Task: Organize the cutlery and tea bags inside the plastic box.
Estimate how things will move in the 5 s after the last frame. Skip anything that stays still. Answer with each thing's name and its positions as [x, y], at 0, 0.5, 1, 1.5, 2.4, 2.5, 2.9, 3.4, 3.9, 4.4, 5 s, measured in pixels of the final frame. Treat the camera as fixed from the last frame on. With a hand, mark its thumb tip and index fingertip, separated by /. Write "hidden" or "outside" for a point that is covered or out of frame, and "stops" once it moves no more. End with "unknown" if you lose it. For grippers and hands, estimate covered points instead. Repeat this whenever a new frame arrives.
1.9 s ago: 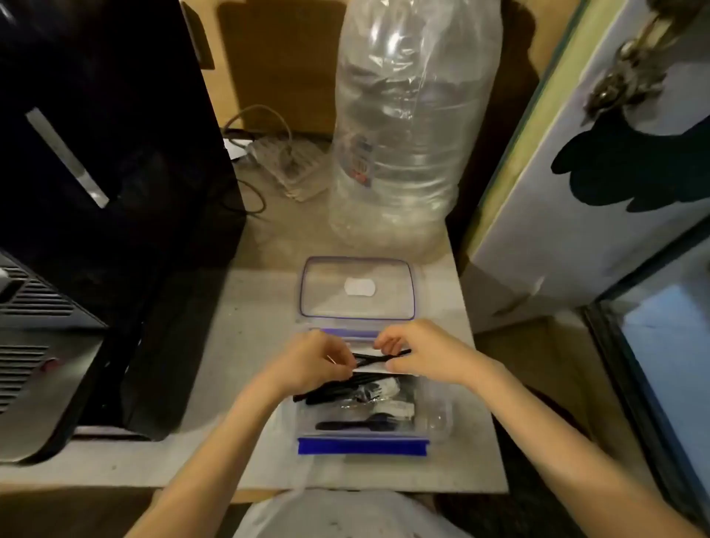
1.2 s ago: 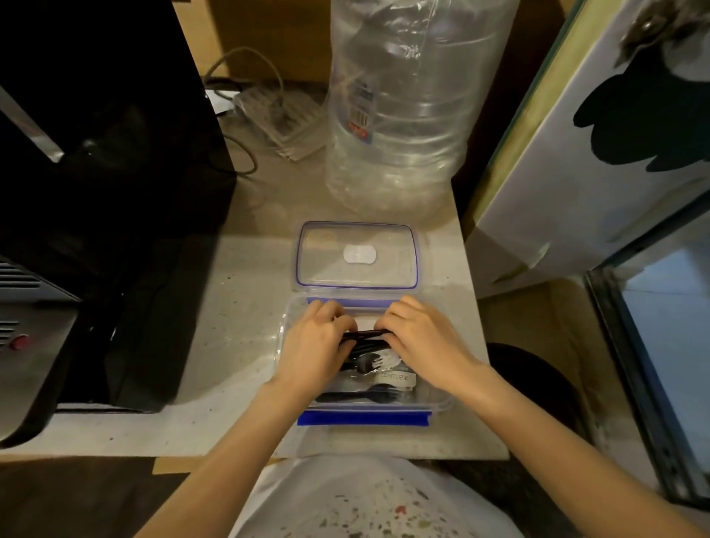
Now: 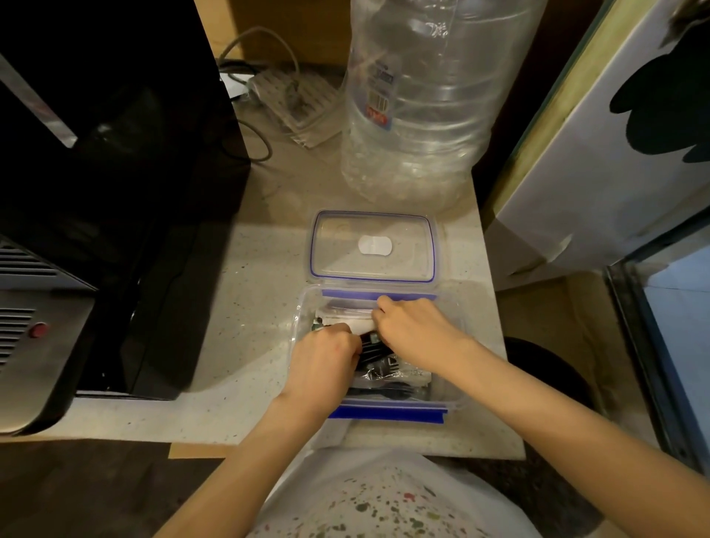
bundle of black stirrer straws: [367, 349] [362, 358] [361, 366] [361, 366] [361, 366] [361, 366] [361, 366] [361, 366] [361, 366] [407, 378] [405, 343]
bundle of white paper-wrapped sticks: [357, 319] [361, 311] [369, 319] [373, 314] [362, 315] stops
stack of green and white tea bags: hidden hidden hidden [376, 332] [372, 338] [376, 338] [373, 333] [383, 320] [382, 325] [439, 307] [453, 309]
left hand: [348, 345]/[356, 349] [350, 342]/[358, 346] [354, 333]/[358, 330] [353, 325]/[361, 320] [322, 308]/[325, 307] [324, 313]/[331, 308] [317, 323]/[323, 318] [331, 302]/[334, 294] [353, 315]/[361, 305] [412, 380]/[413, 348] [411, 351]/[411, 344]
right hand: [388, 322]/[379, 314] [405, 323]/[396, 316] [405, 333]/[389, 321] [385, 323]/[385, 322] [384, 337]/[389, 333] [381, 332]/[384, 329] [385, 326]/[387, 326] [396, 319]/[391, 314] [395, 320]/[391, 314] [449, 302]/[448, 284] [464, 304]/[464, 289]

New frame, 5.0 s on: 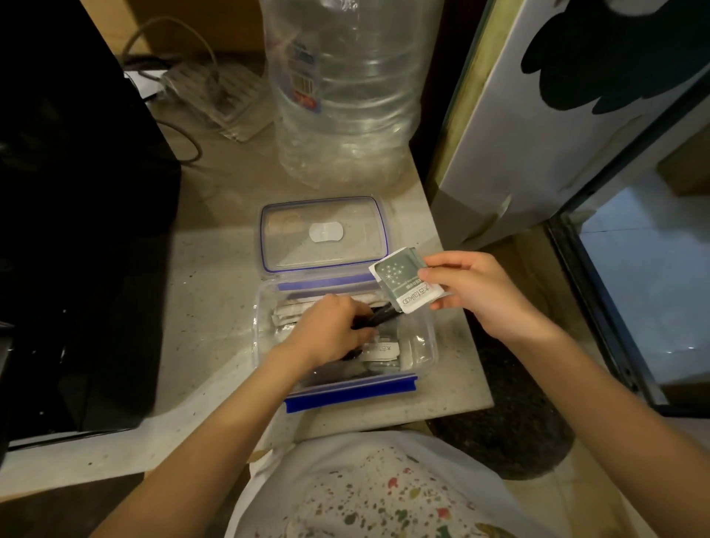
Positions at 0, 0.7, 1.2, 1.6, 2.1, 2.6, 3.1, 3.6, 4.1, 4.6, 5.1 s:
bundle of black stirrer straws: [366, 321] [346, 298] stops
stack of green and white tea bags: [407, 280] [384, 332] [371, 333] [372, 332] [376, 333] [395, 318] [361, 323] [363, 339] [367, 345] [382, 324] [368, 338]
left hand: [376, 328]/[375, 322] [356, 309]/[346, 283] [356, 336]/[354, 342] [352, 339]/[362, 340] [358, 343]/[366, 341] [358, 339]/[367, 336] [354, 328]/[354, 320] [353, 332]/[358, 320] [315, 292]/[330, 292] [341, 302]/[351, 302] [354, 349]/[364, 323]
right hand: [416, 273]/[415, 259] [392, 318]/[390, 297] [374, 329]/[385, 313] [367, 339]/[379, 301] [371, 317]/[381, 292] [387, 308]/[396, 267] [358, 324]/[349, 295] [368, 329]/[360, 298] [373, 332]/[366, 325] [394, 305]/[382, 299] [375, 319]/[370, 313]

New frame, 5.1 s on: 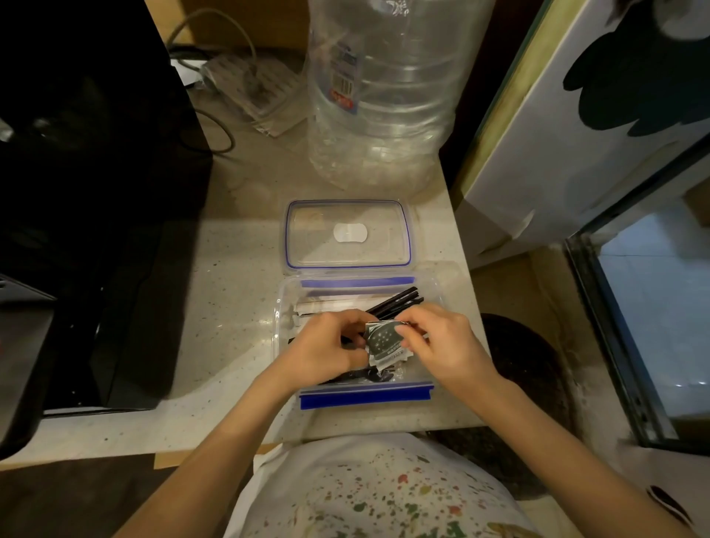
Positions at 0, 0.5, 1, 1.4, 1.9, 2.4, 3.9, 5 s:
stack of green and white tea bags: [386, 343] [386, 347] [374, 329] [376, 347] [374, 345] [376, 342] [414, 360] [414, 360]
left hand: [372, 352]/[384, 327] [385, 347]/[390, 326] [373, 348]/[370, 319] [368, 360]/[371, 342] [373, 362]/[377, 335] [368, 353]/[373, 327] [363, 339]/[366, 338] [364, 345]/[366, 342]
right hand: [396, 325]/[391, 318] [396, 330]/[389, 329] [396, 327]/[391, 326] [384, 352]/[377, 343] [378, 344]/[379, 349] [394, 338]/[384, 329] [402, 329]/[395, 334] [388, 362]/[388, 368]

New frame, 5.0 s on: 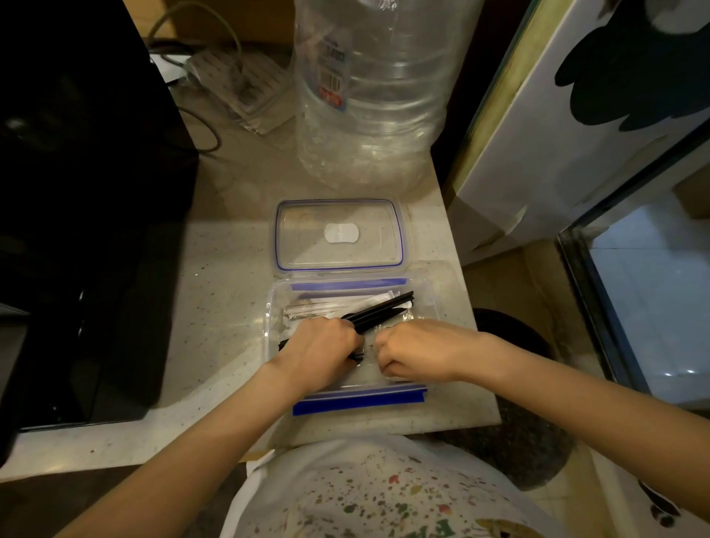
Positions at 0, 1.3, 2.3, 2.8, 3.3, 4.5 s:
bundle of black stirrer straws: [357, 321] [337, 348] [338, 344] [348, 326] [350, 331] [353, 332]
black spork in clear wrapper: hidden hidden [341, 304] [365, 372] [355, 376] [355, 376]
left hand: [356, 348]/[358, 345] [329, 323]/[332, 317] [331, 307]/[331, 303] [358, 363]/[361, 360] [350, 361]/[334, 351] [352, 346]/[338, 343]
right hand: [381, 365]/[381, 371] [372, 330]/[358, 319] [375, 333]/[367, 331] [367, 329]/[365, 321] [364, 328]/[366, 323] [368, 316]/[374, 319]

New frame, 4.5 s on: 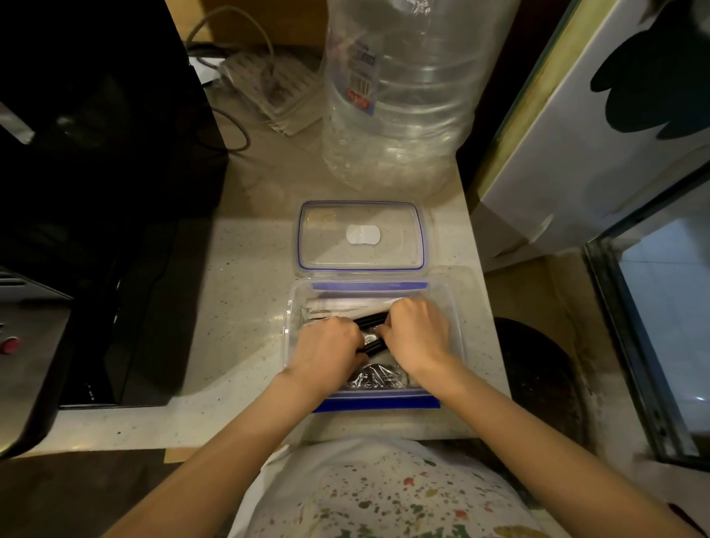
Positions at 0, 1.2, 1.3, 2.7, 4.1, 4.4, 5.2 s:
bundle of black stirrer straws: [371, 334] [369, 333] [370, 333] [360, 317] [362, 326] stops
black spork in clear wrapper: hidden hidden hidden [378, 334] [361, 373] [367, 369] [367, 369]
left hand: [369, 348]/[356, 344] [363, 347]/[351, 340] [362, 347]/[351, 340] [354, 349]/[362, 307] [345, 353]/[349, 356] [346, 358]/[354, 361] [341, 330]/[341, 322]
right hand: [386, 319]/[393, 322] [389, 300]/[396, 313] [391, 299]/[401, 312] [416, 338]/[414, 341] [369, 367]/[368, 359] [368, 342]/[366, 339] [378, 323]/[375, 307]

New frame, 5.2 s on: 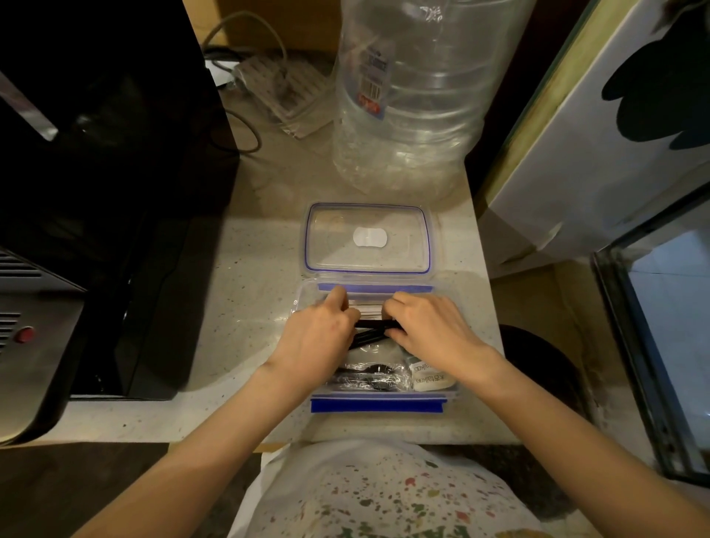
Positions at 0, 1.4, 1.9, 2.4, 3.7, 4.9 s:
bundle of black stirrer straws: [369, 332] [369, 336] [374, 336] [375, 338] [381, 341] [369, 346]
stack of green and white tea bags: [429, 374] [429, 374] [429, 374] [417, 360] [424, 366] [426, 376]
left hand: [345, 332]/[346, 324] [340, 333]/[345, 331] [346, 339]/[354, 336] [355, 339]/[370, 329] [379, 343]/[381, 339] [336, 351]/[348, 333]
right hand: [382, 325]/[380, 309] [398, 307]/[391, 299] [420, 293]/[410, 283] [409, 364]/[407, 344] [419, 363]/[412, 343] [401, 335]/[391, 326]

